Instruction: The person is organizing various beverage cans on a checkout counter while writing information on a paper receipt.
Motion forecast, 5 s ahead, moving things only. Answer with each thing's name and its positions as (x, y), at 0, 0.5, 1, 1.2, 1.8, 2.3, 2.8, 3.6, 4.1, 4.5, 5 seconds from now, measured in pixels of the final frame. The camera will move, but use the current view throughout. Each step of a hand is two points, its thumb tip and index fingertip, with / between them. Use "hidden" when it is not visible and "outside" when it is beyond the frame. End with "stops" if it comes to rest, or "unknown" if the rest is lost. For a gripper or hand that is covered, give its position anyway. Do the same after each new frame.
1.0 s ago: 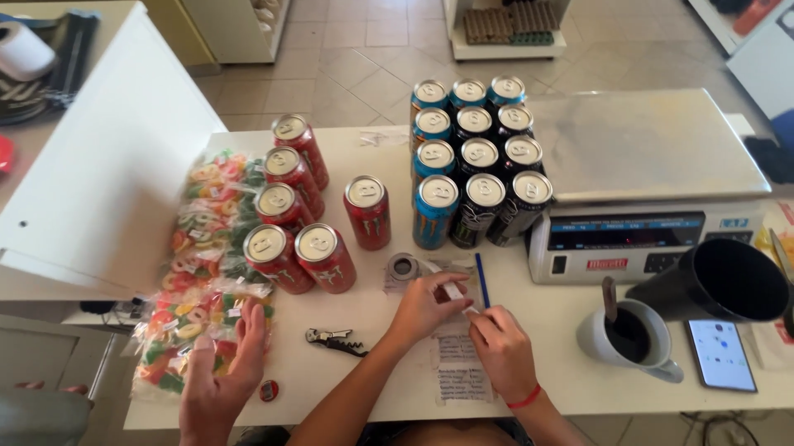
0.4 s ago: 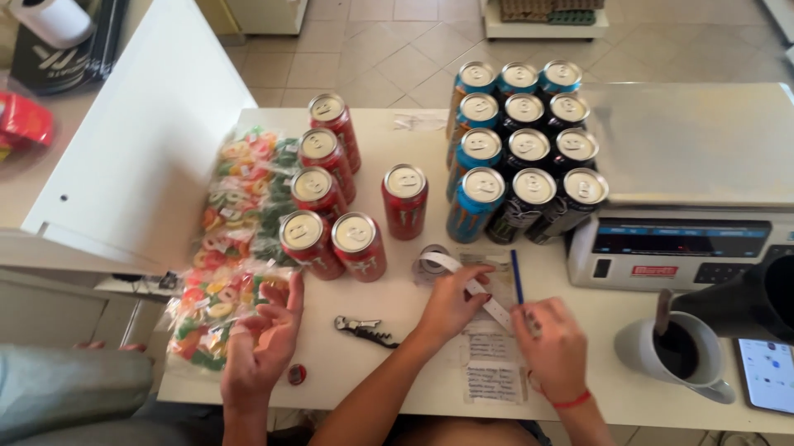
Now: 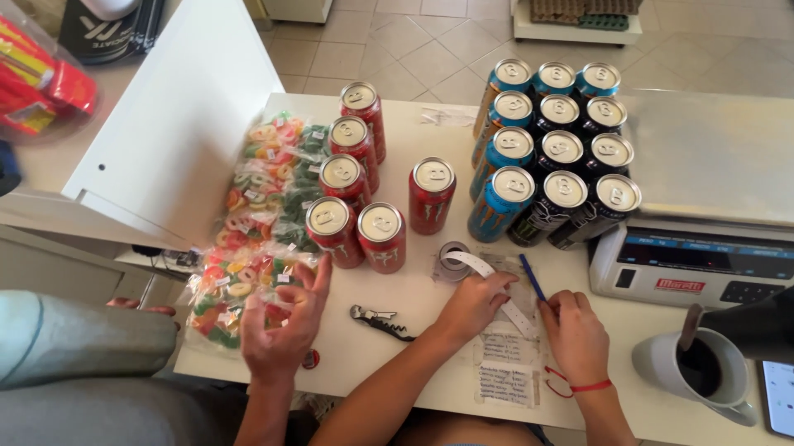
blue ballpoint pen: (533, 280) (546, 333) (542, 338) (540, 339) (533, 339) (532, 338) (540, 339) (559, 313) stops
left hand: (504, 298)/(515, 279) (514, 300)/(523, 279) (516, 300)/(524, 280) (515, 296)/(522, 278) (508, 293)/(514, 267) (506, 291)/(513, 267) (502, 281)/(509, 260) stops
right hand: (542, 305)/(551, 310) (522, 308)/(524, 293) (523, 308)/(524, 309) (522, 309)/(523, 311) (517, 311)/(526, 313) (516, 311)/(526, 312) (528, 300)/(534, 313) (511, 296)/(520, 304) stops

